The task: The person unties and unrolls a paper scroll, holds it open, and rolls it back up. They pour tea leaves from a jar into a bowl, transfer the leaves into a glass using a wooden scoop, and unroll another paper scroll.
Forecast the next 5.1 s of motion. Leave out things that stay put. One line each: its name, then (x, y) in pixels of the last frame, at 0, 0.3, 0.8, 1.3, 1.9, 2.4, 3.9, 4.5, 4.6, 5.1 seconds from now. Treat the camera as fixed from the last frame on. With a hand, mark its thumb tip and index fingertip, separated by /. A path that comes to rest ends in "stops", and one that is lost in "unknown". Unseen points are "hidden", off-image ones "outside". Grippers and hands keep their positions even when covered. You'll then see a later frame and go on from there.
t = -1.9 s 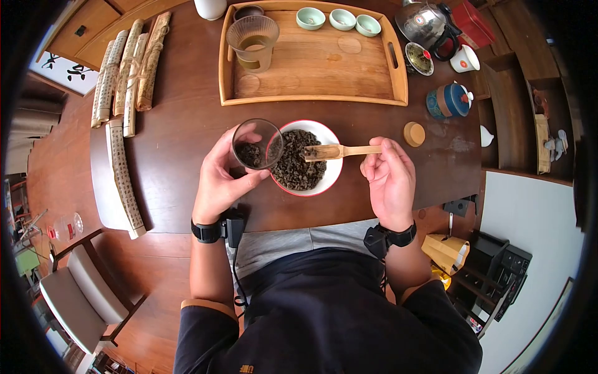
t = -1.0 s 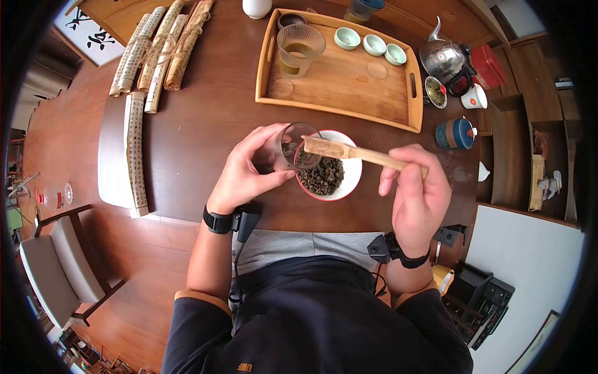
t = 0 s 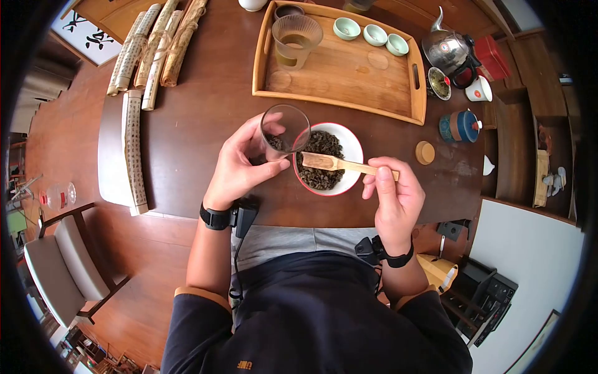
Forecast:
clear drinking glass: (281, 134) (282, 133) (283, 136) (283, 135) (283, 136) (284, 139) (285, 139) (287, 140) stops
wooden tea scoop: (346, 165) (360, 164) (364, 154) (359, 168) (365, 174) (370, 163) (355, 159) (366, 160) (377, 158) (350, 156)
right hand: (381, 169)/(371, 161) (394, 167)/(385, 159) (395, 158)/(387, 152) (392, 172)/(383, 168) (391, 180)/(387, 174) (387, 173)/(387, 167) (392, 155)/(378, 154) (409, 156)/(393, 156) (421, 154)/(404, 153) (405, 171)/(386, 157)

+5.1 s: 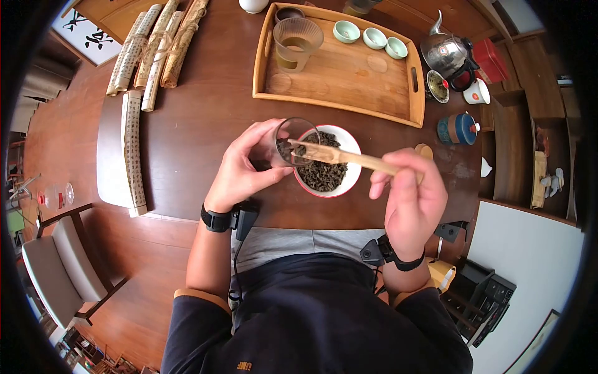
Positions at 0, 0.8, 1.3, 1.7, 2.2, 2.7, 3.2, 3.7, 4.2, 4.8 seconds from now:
wooden tea scoop: (351, 158) (353, 165) (363, 161) (371, 160) (367, 162) (360, 162) (358, 161) (362, 163) (377, 152) (389, 155)
right hand: (405, 173)/(386, 160) (361, 192)/(363, 177) (371, 174)/(374, 166) (394, 159)/(386, 157) (397, 158)/(384, 157) (392, 156)/(377, 156) (391, 155)/(376, 156) (402, 158)/(387, 157) (431, 147)/(411, 144) (429, 188)/(423, 166)

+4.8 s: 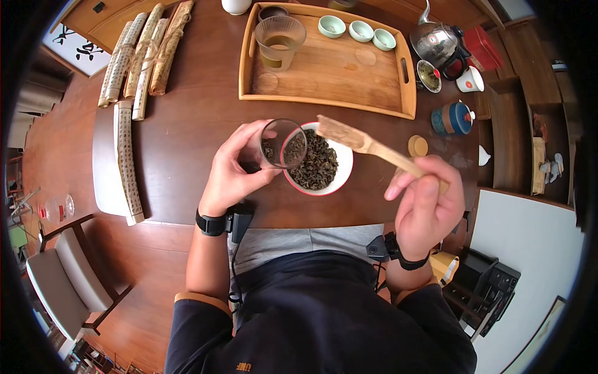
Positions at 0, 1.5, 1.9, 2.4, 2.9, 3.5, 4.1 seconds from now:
wooden tea scoop: (377, 150) (369, 181) (366, 181) (361, 181) (357, 169) (359, 160) (360, 156)
right hand: (421, 182)/(414, 159) (374, 178)/(386, 175) unknown

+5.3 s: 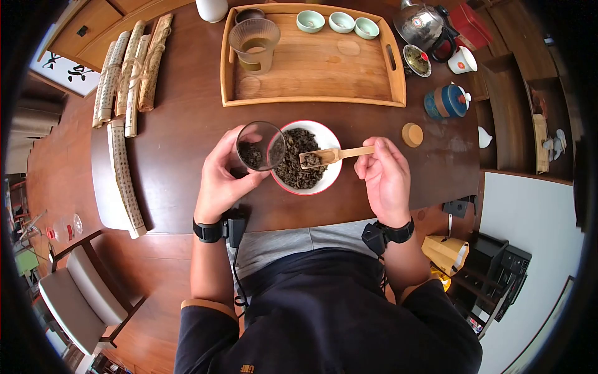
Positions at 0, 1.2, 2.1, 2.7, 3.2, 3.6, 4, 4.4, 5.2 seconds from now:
wooden tea scoop: (341, 153) (322, 159) (341, 165) (339, 154) (343, 158) (346, 151) (349, 152) (346, 151) (341, 150)
right hand: (382, 141)/(366, 144) (361, 191)/(361, 167) (340, 173)/(354, 161) (344, 172)/(347, 163) (362, 159)/(361, 154) (359, 154)/(360, 149) (372, 147)/(363, 147) (379, 140)/(364, 142) (371, 140)/(356, 142)

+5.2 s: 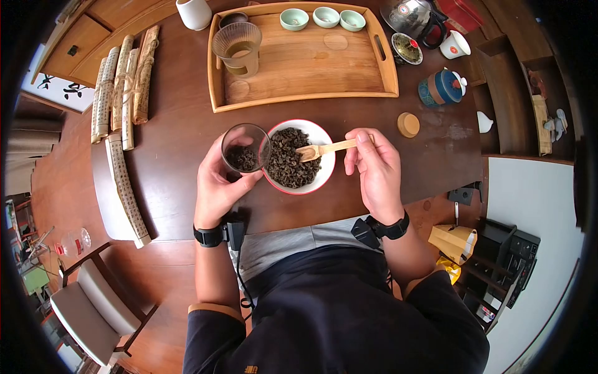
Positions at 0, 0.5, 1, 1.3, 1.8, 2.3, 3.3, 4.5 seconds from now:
wooden tea scoop: (333, 147) (331, 147) (340, 144) (319, 134) (288, 164) (315, 160) (315, 183) (338, 154)
right hand: (362, 134)/(347, 137) (370, 131)/(353, 135) (392, 125)/(371, 128) (391, 112)/(360, 114) (323, 206)/(316, 177) (350, 157)/(340, 149) (338, 185)/(336, 177) (357, 160)/(356, 154)

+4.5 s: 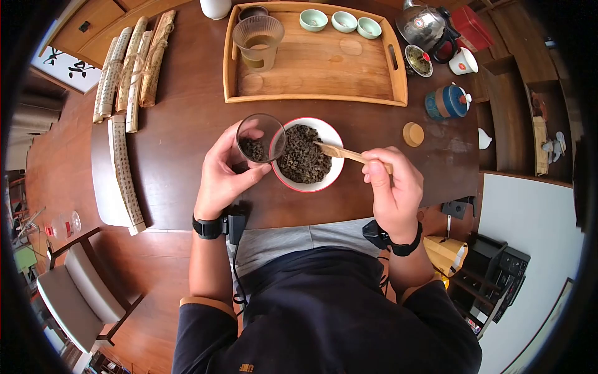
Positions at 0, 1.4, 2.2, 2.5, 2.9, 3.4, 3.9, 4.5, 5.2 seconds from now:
wooden tea scoop: (350, 155) (348, 150) (302, 156) (368, 149) (345, 167) (345, 155) (352, 149) (350, 152) (345, 155)
right hand: (368, 162)/(367, 156) (392, 137)/(375, 141) (344, 185)/(335, 161) (403, 155)/(397, 147) (338, 167)/(352, 160) (346, 164)/(355, 155) (382, 142)/(370, 141) (384, 145)/(369, 143) (380, 145)/(364, 145)

